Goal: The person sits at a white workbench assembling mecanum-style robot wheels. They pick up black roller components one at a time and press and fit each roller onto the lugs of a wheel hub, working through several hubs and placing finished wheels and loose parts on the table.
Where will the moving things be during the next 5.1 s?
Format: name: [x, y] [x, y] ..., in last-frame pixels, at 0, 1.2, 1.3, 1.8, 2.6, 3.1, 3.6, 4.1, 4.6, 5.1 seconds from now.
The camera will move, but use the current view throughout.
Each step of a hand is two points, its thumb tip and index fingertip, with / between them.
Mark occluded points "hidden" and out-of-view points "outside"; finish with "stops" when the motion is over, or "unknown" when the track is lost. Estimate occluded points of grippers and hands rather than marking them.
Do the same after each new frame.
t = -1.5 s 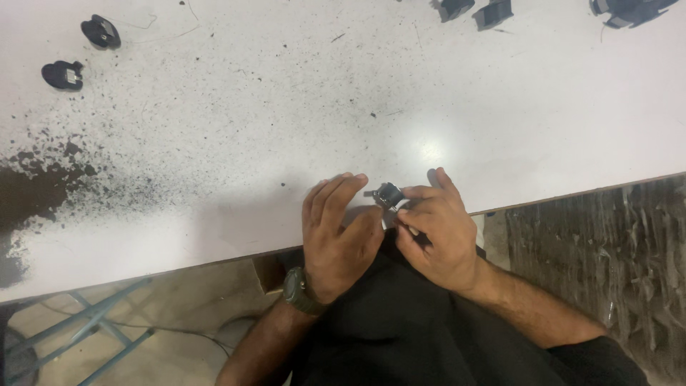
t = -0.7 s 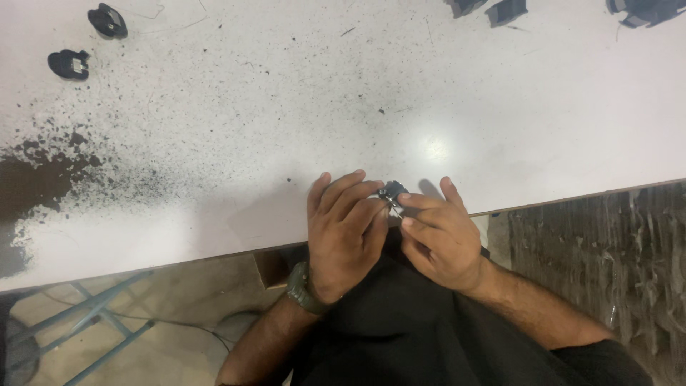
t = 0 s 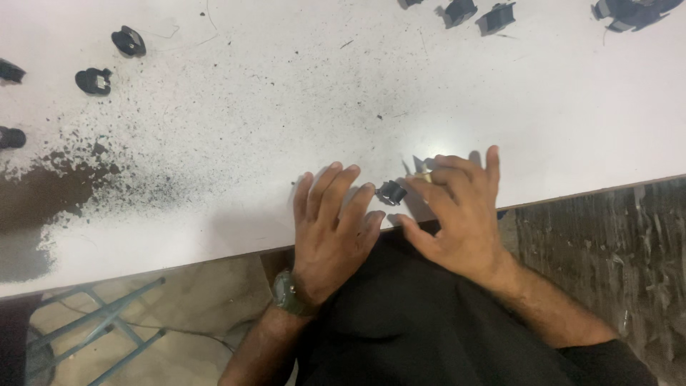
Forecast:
small blade with taped handle: [422, 173] [415, 181] [414, 181] [419, 225] [423, 220] [430, 210] [484, 140] [426, 170] [413, 178] [408, 221]
small black plastic roller piece: [390, 193] [398, 202] [398, 202] [402, 197] [407, 193] [416, 184] [466, 71] stops
small black plastic roller piece: [129, 42] [129, 42] [129, 42] [129, 42] [129, 42] [129, 42] [129, 42] [345, 179] [386, 196] [388, 198]
left hand: [376, 214]/[366, 188] [381, 209]/[378, 201] [380, 211]/[377, 202] [389, 210]/[383, 206] [394, 207]/[387, 202] [397, 200]/[391, 196] [173, 42]/[76, 13] [337, 183]/[338, 163] [377, 213]/[376, 204] [381, 219]/[377, 211]
right hand: [406, 214]/[411, 183] [402, 217]/[403, 192] [403, 216]/[404, 191] [413, 224]/[420, 216] [419, 217]/[418, 210] [428, 210]/[428, 202] [489, 147]/[504, 135] [423, 199]/[421, 181] [395, 212]/[400, 186] [405, 224]/[406, 216]

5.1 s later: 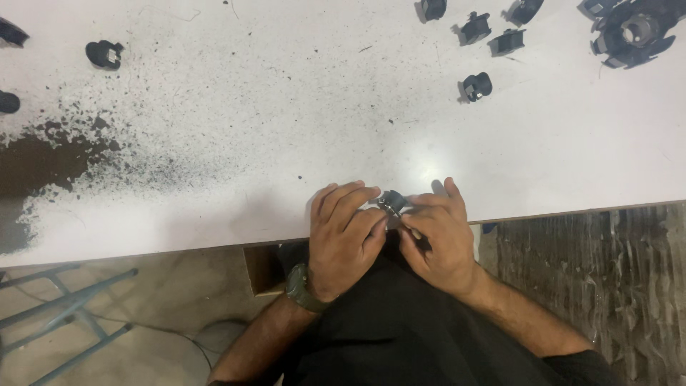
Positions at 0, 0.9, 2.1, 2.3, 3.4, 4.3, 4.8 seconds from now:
small blade with taped handle: [408, 226] [407, 230] [408, 185] [411, 189] [411, 192] [412, 234] [412, 229]
left hand: [382, 222]/[380, 213] [380, 217]/[378, 214] [369, 213]/[367, 202] [377, 214]/[373, 205] [382, 215]/[377, 204] [385, 222]/[377, 218] [389, 223]/[382, 219]
right hand: [404, 229]/[407, 221] [402, 230]/[404, 225] [397, 221]/[397, 195] [395, 223]/[401, 200] [395, 226]/[404, 205] [408, 233]/[411, 225] [416, 226]/[414, 218]

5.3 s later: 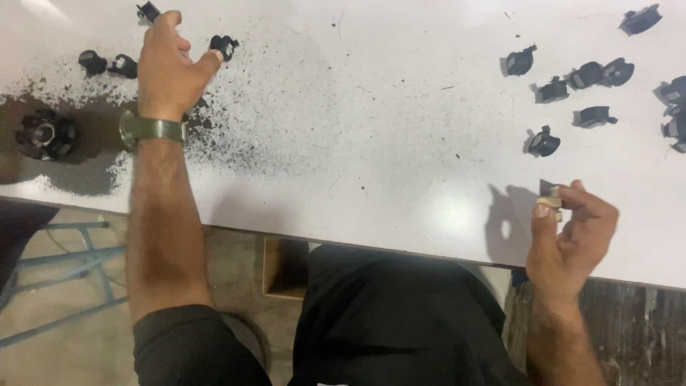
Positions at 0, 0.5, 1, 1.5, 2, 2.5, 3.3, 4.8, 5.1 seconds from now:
small blade with taped handle: [549, 197] [482, 202] [441, 215] [438, 257] [435, 259] [433, 260] [442, 248] [449, 226] [449, 225]
small black plastic roller piece: [223, 47] [403, 206] [429, 228] [426, 229] [426, 231] [423, 232] [424, 232] [428, 241] [426, 240]
left hand: [222, 58]/[189, 23] [399, 214]/[405, 194] [413, 242]/[420, 231] [412, 243]/[413, 238] [412, 249]/[415, 245] [412, 242]/[411, 238] [390, 230]/[386, 224] [420, 242]/[420, 235] [410, 243]/[410, 238]
right hand: [546, 205]/[567, 197] [476, 232]/[475, 213] [424, 248]/[434, 222] [434, 259]/[442, 251] [428, 258]/[434, 251] [427, 260]/[433, 257] [441, 255]/[437, 249] [429, 256]/[437, 234] [429, 256]/[437, 234]

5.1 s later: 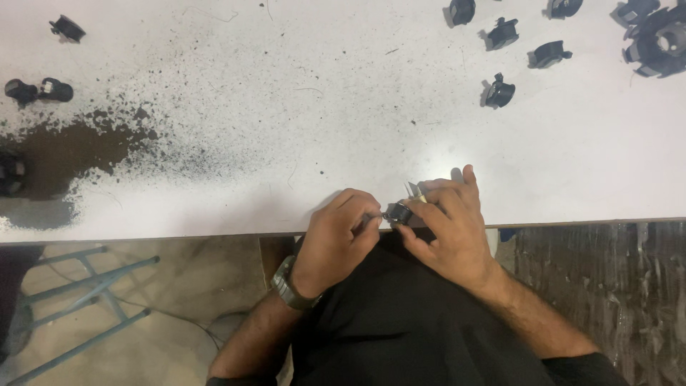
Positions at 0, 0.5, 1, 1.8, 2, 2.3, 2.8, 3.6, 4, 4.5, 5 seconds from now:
small blade with taped handle: [418, 194] [425, 190] [415, 235] [523, 148] [501, 156] [450, 165] [416, 177] [414, 229] [410, 228] [410, 229] [404, 226]
small black plastic roller piece: [398, 213] [400, 210] [401, 213] [548, 78] stops
small black plastic roller piece: [68, 29] [68, 29] [68, 29] [200, 71] [229, 80] [269, 93] [402, 195] [395, 202] stops
left hand: [378, 220]/[377, 215] [380, 223]/[375, 220] [387, 228]/[382, 225] [144, 59]/[95, 40] unknown
right hand: [403, 229]/[407, 205] [407, 231]/[412, 206] [410, 233]/[411, 224] [523, 160]/[548, 141] [496, 166]/[516, 152] [449, 190]/[444, 174] [403, 215]/[409, 185] [408, 230]/[410, 220] [405, 229]/[406, 222] [406, 232]/[406, 227] [405, 228]/[399, 224]

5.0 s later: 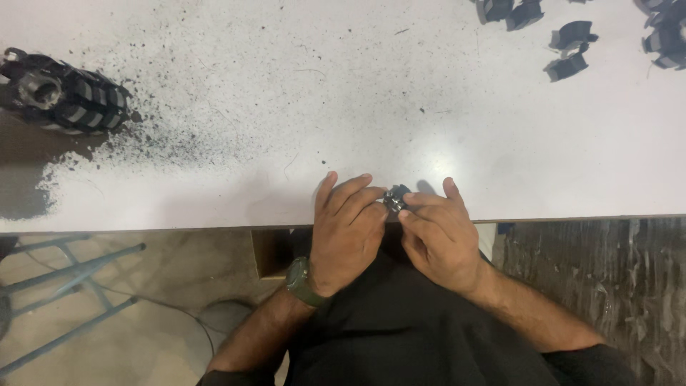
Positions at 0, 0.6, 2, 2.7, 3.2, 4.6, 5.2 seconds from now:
small blade with taped handle: [408, 220] [422, 181] [417, 221] [498, 145] [520, 166] [431, 193] [430, 199]
small black plastic roller piece: [397, 198] [402, 199] [405, 202] [568, 65] stops
stack of black lugged wheel hubs: [73, 99] [73, 99] [73, 99] [121, 104] [236, 138] stops
black lugged wheel hub with metal centre: [41, 90] [41, 90] [41, 90] [97, 94] [347, 173] [397, 181] [399, 187]
left hand: [383, 213]/[384, 209] [389, 209]/[387, 199] [393, 215]/[386, 211] [146, 106]/[77, 44] [373, 198]/[341, 102] [400, 190]/[391, 177] [401, 198]/[399, 173]
right hand: [409, 222]/[404, 218] [404, 215]/[410, 189] [415, 226]/[416, 221] [495, 155]/[515, 141] [511, 174]/[537, 163] [422, 193]/[434, 181] [420, 197]/[432, 187]

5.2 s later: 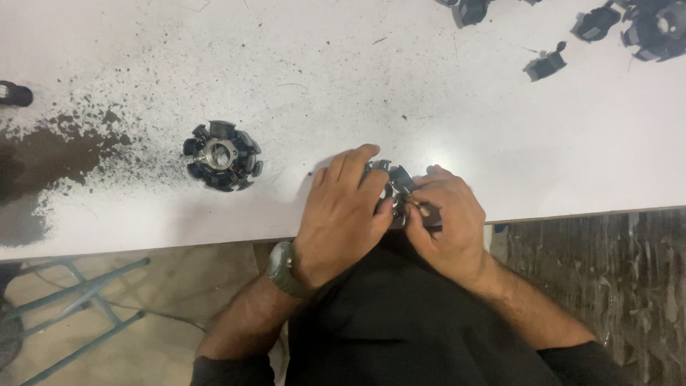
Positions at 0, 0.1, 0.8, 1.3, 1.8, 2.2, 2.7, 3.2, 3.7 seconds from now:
small blade with taped handle: [417, 205] [418, 207] [416, 205] [406, 201] [419, 199] [422, 197] [422, 198] [414, 210] [439, 193]
black lugged wheel hub with metal centre: [386, 194] [383, 194] [385, 192] [383, 194] [382, 192] [386, 195] [385, 196] [388, 198] [413, 188]
left hand: [389, 205]/[384, 181] [388, 198]/[383, 179] [390, 192]/[382, 188] [385, 192]/[380, 187] [385, 190]/[373, 174] [378, 185]/[378, 174] [381, 184]/[380, 172] [373, 197]/[371, 188] [359, 190]/[338, 174]
right hand: [408, 203]/[417, 193] [408, 203]/[416, 192] [407, 204]/[411, 191] [406, 203]/[406, 195] [413, 194]/[420, 183] [411, 194]/[417, 184] [411, 198]/[415, 187] [404, 207]/[408, 198] [432, 188]/[435, 180]

